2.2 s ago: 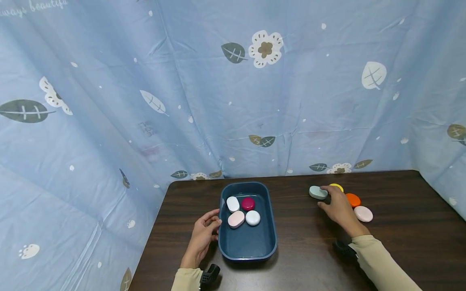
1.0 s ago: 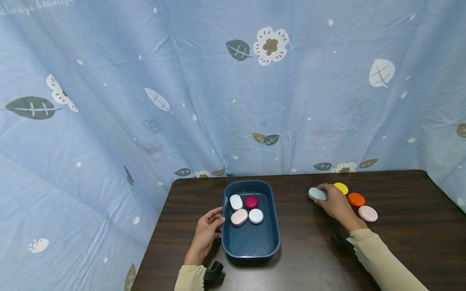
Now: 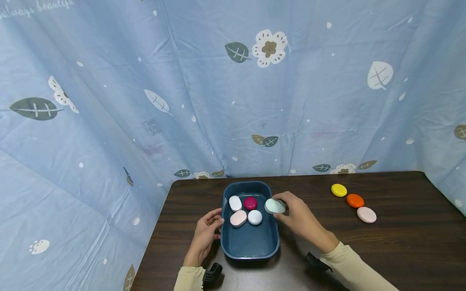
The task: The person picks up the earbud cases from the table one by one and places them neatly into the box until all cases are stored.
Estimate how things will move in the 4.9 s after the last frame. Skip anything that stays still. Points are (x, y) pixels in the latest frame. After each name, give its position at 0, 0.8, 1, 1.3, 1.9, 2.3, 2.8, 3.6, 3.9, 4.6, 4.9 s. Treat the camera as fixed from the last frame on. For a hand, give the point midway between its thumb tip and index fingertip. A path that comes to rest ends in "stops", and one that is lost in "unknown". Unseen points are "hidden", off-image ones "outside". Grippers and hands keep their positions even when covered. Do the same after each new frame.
pale mint earbud case: (275, 206) (248, 221) (244, 225) (240, 230) (241, 235) stops
right hand: (274, 209) (244, 227) (241, 230) (238, 235) (236, 233) (248, 225) (302, 210) (367, 213) stops

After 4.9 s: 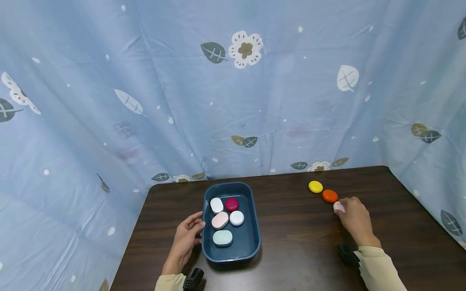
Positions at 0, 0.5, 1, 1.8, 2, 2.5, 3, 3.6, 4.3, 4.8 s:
round pale pink earbud case: (340, 208) (340, 208) (337, 210) (302, 211) (291, 212) (266, 214) (248, 219) (238, 227) (239, 231) (239, 231)
right hand: (341, 209) (341, 209) (339, 210) (301, 213) (289, 214) (263, 216) (243, 224) (233, 232) (233, 235) (234, 236)

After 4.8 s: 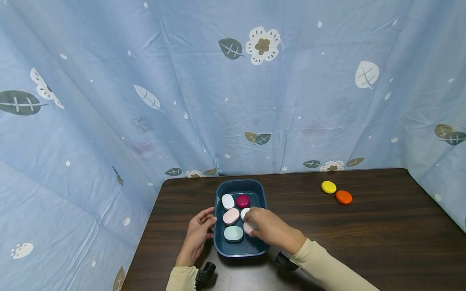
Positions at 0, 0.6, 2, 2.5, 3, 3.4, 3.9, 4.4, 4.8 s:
orange earbud case: (344, 197) (344, 197) (344, 197) (344, 197) (344, 196) (344, 197) (341, 199) (318, 200) (294, 207)
right hand: (245, 232) (246, 233) (311, 200) (336, 196) (344, 198) (343, 199) (340, 200) (314, 203) (290, 210)

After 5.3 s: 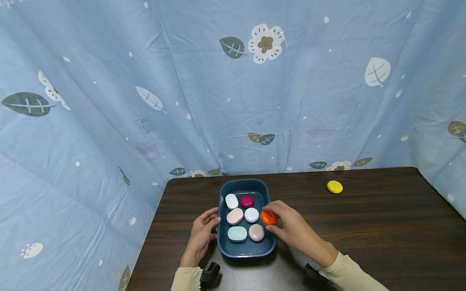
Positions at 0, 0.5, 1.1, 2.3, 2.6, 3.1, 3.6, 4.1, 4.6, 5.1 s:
orange earbud case: (269, 217) (252, 222) (240, 234) (236, 248) stops
yellow earbud case: (335, 187) (335, 187) (335, 187) (335, 187) (335, 187) (335, 187) (336, 187) (335, 188) (333, 190) (316, 191)
right hand: (264, 222) (245, 227) (232, 240) (268, 215) (303, 200) (335, 194) (339, 190) (335, 189) (331, 191) (314, 193)

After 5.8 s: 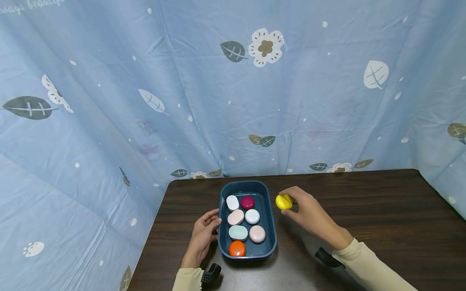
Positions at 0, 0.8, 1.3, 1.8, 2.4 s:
yellow earbud case: (284, 202) (257, 224) (252, 234) (252, 237) (253, 243)
right hand: (281, 206) (252, 230) (248, 240) (248, 244) (249, 250)

